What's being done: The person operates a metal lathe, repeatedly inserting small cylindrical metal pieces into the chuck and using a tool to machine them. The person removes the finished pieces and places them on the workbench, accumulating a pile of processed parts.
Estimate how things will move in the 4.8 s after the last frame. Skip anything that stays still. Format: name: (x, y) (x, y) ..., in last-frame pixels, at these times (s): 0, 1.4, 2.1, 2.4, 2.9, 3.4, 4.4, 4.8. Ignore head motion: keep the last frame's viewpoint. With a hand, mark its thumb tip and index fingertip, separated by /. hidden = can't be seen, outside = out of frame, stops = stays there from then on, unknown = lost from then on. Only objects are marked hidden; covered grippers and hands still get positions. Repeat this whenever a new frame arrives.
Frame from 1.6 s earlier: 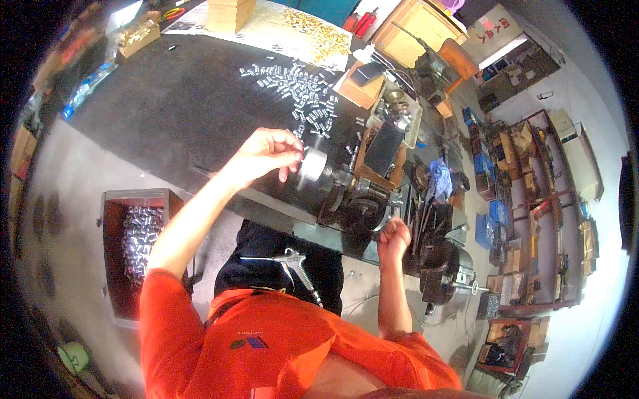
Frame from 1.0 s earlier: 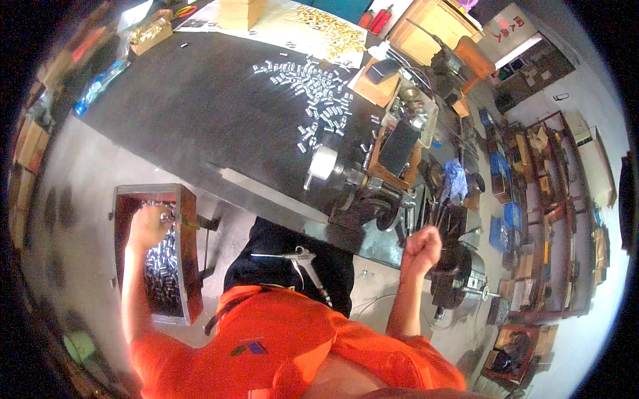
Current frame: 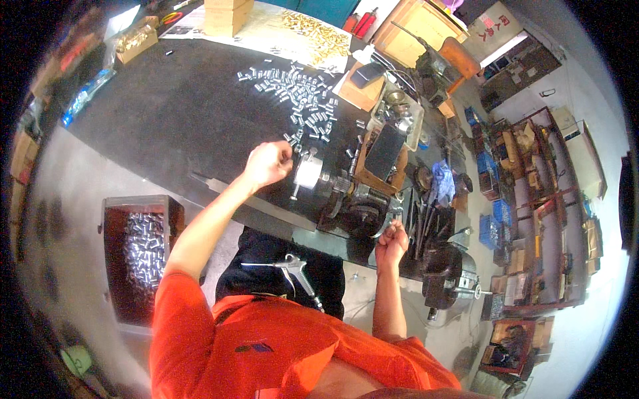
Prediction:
black lathe crank handle: (387, 228) (390, 230) (399, 239) (398, 204) (383, 243) (408, 213) (384, 227) (387, 228)
round silver lathe chuck: (309, 173) (315, 170) (312, 173) (313, 168) (292, 169) (301, 170) (310, 172) (310, 172)
small silver metal cylinder: (291, 155) (301, 164) (298, 166) (299, 162) (284, 166) (150, 225) hidden hidden
left hand: (290, 163)/(286, 158) (297, 168)/(301, 164) (296, 171)/(297, 165) (296, 169)/(299, 162) (281, 161)/(284, 157) (150, 235)/(148, 236) (299, 167)/(301, 162) (291, 163)/(296, 160)
right hand: (398, 226)/(395, 224) (402, 226)/(397, 226) (416, 235)/(413, 236) (404, 191)/(398, 191) (400, 235)/(396, 232) (430, 211)/(426, 204) (394, 226)/(391, 221) (399, 223)/(394, 221)

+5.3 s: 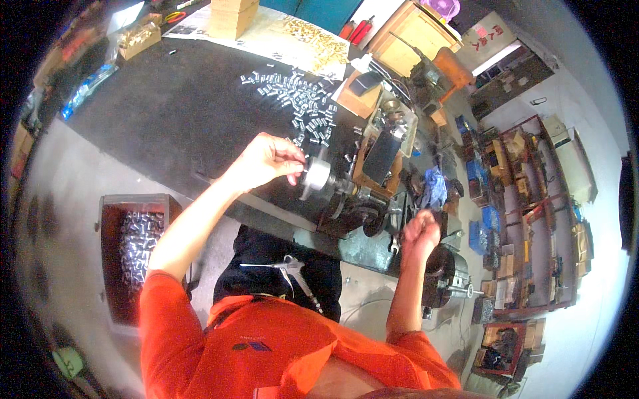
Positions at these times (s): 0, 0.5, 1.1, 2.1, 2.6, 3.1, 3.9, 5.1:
black lathe crank handle: (408, 223) (385, 224) (399, 202) (400, 199) (389, 223) (392, 242) (377, 232) (385, 242)
round silver lathe chuck: (318, 174) (315, 172) (314, 172) (313, 169) (312, 172) (305, 172) (280, 174) (319, 174)
small silver metal cylinder: (305, 167) (305, 166) (304, 165) (302, 164) (307, 169) (246, 187) hidden hidden
left hand: (300, 167)/(304, 165) (303, 166)/(305, 165) (303, 164)/(305, 162) (300, 167)/(301, 162) (305, 163)/(308, 163) (248, 180)/(246, 179) (295, 168)/(296, 164) (302, 170)/(307, 167)
right hand: (429, 215)/(422, 216) (392, 218)/(389, 219) (410, 193)/(407, 188) (413, 185)/(409, 182) (395, 213)/(392, 216) (424, 242)/(411, 237) (392, 227)/(385, 226) (401, 236)/(397, 236)

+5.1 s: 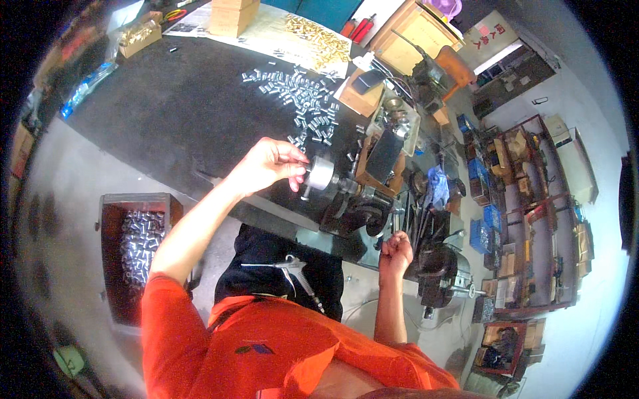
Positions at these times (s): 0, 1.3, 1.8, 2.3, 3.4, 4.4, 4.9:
black lathe crank handle: (386, 241) (410, 209) (386, 228) (405, 239) (383, 225) (384, 231) (384, 231)
left hand: (303, 169)/(308, 166) (304, 170)/(306, 165) (302, 164)/(304, 162) (300, 166)/(301, 164) (274, 158)/(271, 154) (281, 158)/(278, 152) (278, 159)/(279, 154)
right hand: (403, 235)/(399, 236) (435, 199)/(429, 204) (396, 223)/(392, 226) (429, 231)/(420, 232) (394, 216)/(392, 213) (393, 228)/(392, 226) (396, 228)/(393, 225)

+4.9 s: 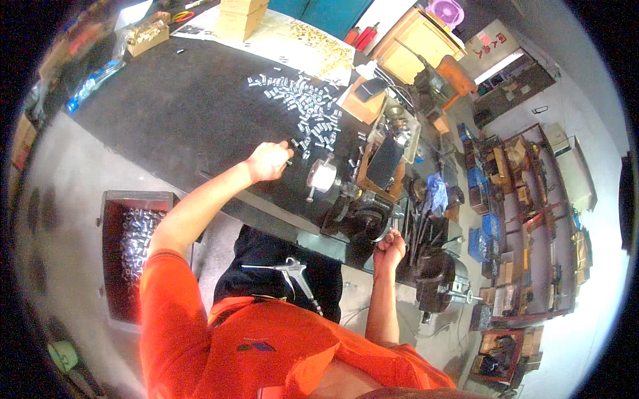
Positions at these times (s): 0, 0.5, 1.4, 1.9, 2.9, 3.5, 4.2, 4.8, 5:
black lathe crank handle: (384, 236) (384, 238) (407, 207) (403, 242) (407, 213) (390, 215) (382, 228) (382, 240) (384, 238)
round silver lathe chuck: (321, 177) (321, 177) (324, 179) (321, 177) (318, 177) (299, 174) (322, 176) stops
small silver metal cylinder: (290, 160) (311, 170) (313, 172) (310, 170) (307, 171) (267, 174) hidden hidden hidden
small silver metal cylinder: hidden hidden hidden hidden hidden hidden (305, 141) (290, 161) (293, 160)
left hand: (282, 163)/(284, 158) (306, 168)/(309, 165) (310, 172)/(315, 169) (307, 172)/(310, 168) (304, 168)/(306, 165) (259, 169)/(262, 168) (306, 149)/(298, 142) (291, 166)/(293, 160) (289, 158)/(291, 154)
right hand: (396, 234)/(393, 231) (396, 233)/(393, 232) (424, 196)/(419, 193) (425, 232)/(419, 236) (431, 201)/(424, 198) (404, 201)/(399, 197) (389, 224)/(387, 218) (394, 235)/(390, 234) (398, 233)/(391, 233)

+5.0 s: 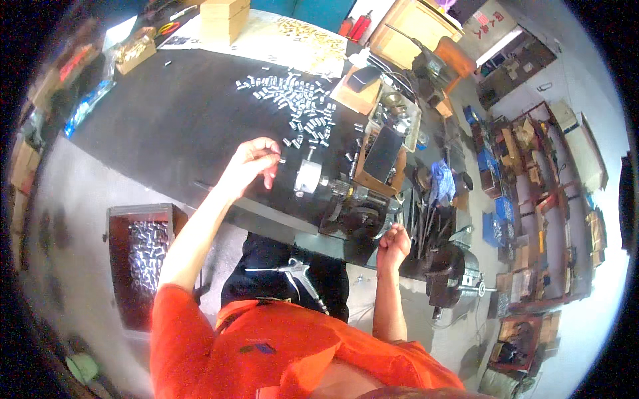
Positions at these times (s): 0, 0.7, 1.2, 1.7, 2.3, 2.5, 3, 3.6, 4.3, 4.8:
black lathe crank handle: (387, 232) (405, 239) (400, 204) (416, 208) (391, 228) (390, 230) (416, 215) (410, 203) (392, 223) (386, 232)
small silver metal cylinder: (282, 161) (299, 170) (301, 168) (298, 169) (300, 167) (299, 167) (297, 169) (294, 169) hidden hidden
left hand: (277, 159)/(279, 154) (296, 166)/(298, 168) (300, 164)/(299, 166) (298, 166)/(296, 169) (299, 166)/(298, 170) (298, 165)/(295, 171) (296, 158)/(291, 178) (292, 155)/(284, 179) (185, 207)/(182, 200) (287, 147)/(286, 141)
right hand: (402, 227)/(395, 227) (426, 228)/(419, 229) (405, 193)/(403, 195) (440, 194)/(430, 197) (400, 220)/(395, 220) (397, 220)/(393, 220) (442, 202)/(432, 204) (431, 188)/(425, 186) (399, 214)/(396, 212) (399, 225)/(393, 226)

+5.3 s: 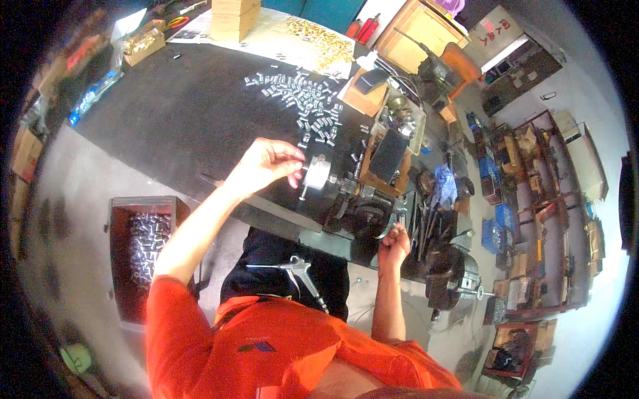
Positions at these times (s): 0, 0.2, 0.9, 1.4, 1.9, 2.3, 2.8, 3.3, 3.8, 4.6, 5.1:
black lathe crank handle: (389, 233) (390, 236) (401, 206) (420, 211) (415, 229) (398, 209) (401, 245) (414, 211) (391, 225) (391, 234) (407, 239)
small silver metal cylinder: (305, 168) (304, 168) (305, 166) (306, 167) (304, 168) (305, 169) (299, 169) (176, 219) hidden hidden hidden
left hand: (300, 165)/(306, 162) (300, 167)/(304, 164) (304, 166)/(307, 164) (303, 168)/(306, 164) (302, 171)/(304, 166) (303, 165)/(306, 161) (292, 166)/(294, 162) (170, 218)/(170, 217) (282, 153)/(285, 142) (294, 167)/(299, 164) (300, 171)/(303, 166)
right hand: (402, 227)/(397, 227) (404, 230)/(399, 230) (408, 193)/(405, 192) (441, 198)/(435, 198) (443, 218)/(433, 220) (406, 198)/(400, 196) (423, 236)/(415, 238) (438, 199)/(432, 196) (399, 219)/(396, 216) (402, 227)/(399, 224) (428, 230)/(421, 234)

